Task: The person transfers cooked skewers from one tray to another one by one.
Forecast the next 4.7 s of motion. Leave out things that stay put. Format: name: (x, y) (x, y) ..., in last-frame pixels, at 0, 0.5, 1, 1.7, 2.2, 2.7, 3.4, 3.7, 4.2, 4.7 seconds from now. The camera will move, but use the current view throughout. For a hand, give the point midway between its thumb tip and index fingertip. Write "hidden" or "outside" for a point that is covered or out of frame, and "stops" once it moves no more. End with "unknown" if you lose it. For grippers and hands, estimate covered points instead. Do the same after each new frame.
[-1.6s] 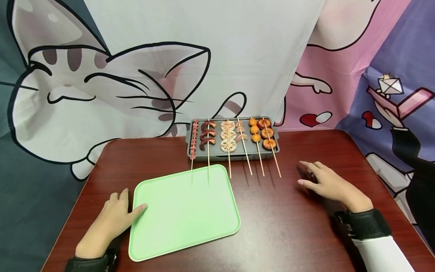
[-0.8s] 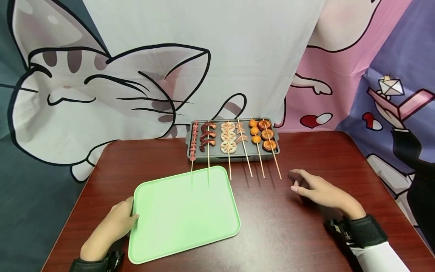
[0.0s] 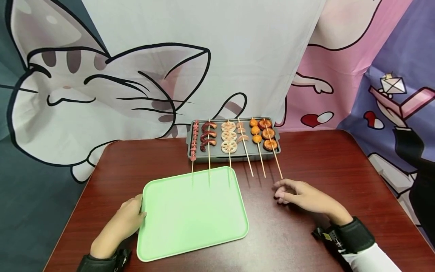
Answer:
light green plastic tray: (192, 213) (196, 213) (202, 212) (204, 212) (208, 210) (213, 208) (225, 206) (228, 206) (233, 204) (234, 204)
left hand: (140, 204) (142, 203) (148, 202) (151, 200) (155, 196) (161, 194) (172, 190) (175, 189) (180, 187) (181, 187)
right hand: (270, 191) (253, 194) (244, 198) (247, 200) (251, 199) (257, 200) (267, 200) (271, 200) (275, 199) (277, 199)

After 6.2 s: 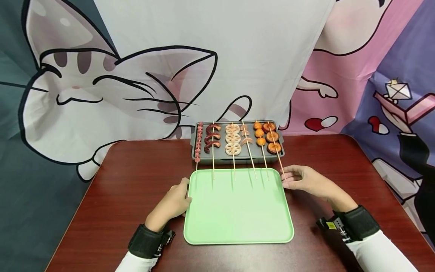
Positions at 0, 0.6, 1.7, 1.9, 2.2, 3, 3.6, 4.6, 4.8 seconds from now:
brown mushroom skewer: (273, 141) (273, 141) (273, 142) (274, 142) (274, 141) (275, 143) (276, 151) (282, 166) (282, 168)
right hand: (276, 178) (272, 169) (271, 170) (272, 170) (272, 171) (274, 175) (275, 189) (281, 209) (281, 211)

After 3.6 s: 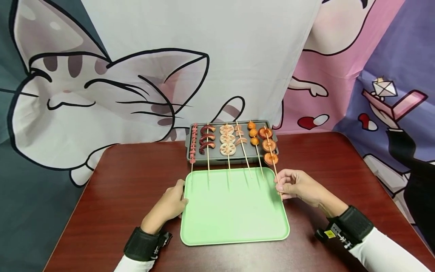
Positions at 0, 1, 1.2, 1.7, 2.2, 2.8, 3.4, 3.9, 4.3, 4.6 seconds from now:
brown mushroom skewer: (270, 150) (276, 165) (276, 167) (277, 173) (277, 180) (276, 185) (275, 192) (274, 196) stops
right hand: (270, 187) (276, 207) (276, 209) (277, 218) (278, 225) (277, 230) (279, 237) stops

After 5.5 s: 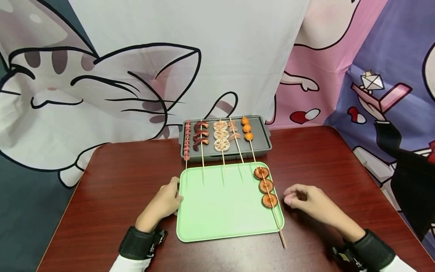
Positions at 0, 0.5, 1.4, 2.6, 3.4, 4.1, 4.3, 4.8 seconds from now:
right hand: (279, 199) (273, 177) (263, 162) (248, 163) (248, 163) (250, 167) (250, 170) (254, 179)

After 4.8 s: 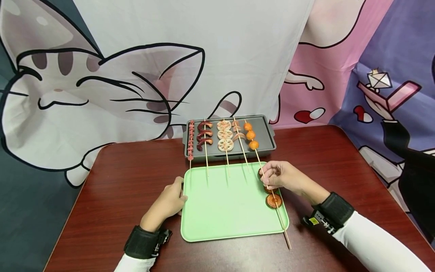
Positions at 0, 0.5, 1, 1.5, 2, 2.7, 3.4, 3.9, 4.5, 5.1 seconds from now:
orange fish ball skewer: (252, 141) (255, 149) (258, 159) (260, 168) (259, 177) (258, 186) stops
right hand: (258, 179) (261, 191) (265, 205) (265, 216) (266, 226) (265, 234) (266, 236) (266, 236) (266, 212) (267, 177)

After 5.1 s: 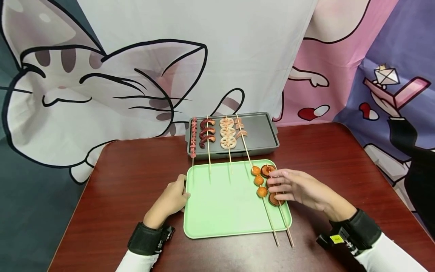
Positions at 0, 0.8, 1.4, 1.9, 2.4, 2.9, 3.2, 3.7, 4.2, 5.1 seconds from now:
pink shrimp skewer: (241, 131) (241, 131) (241, 131) (241, 131) (241, 132) (242, 131) (242, 130) (245, 132) (246, 139) (248, 156)
right hand: (269, 175) (258, 156) (248, 157) (244, 161) (241, 161) (242, 161) (244, 162) (247, 167) (250, 177) (253, 200)

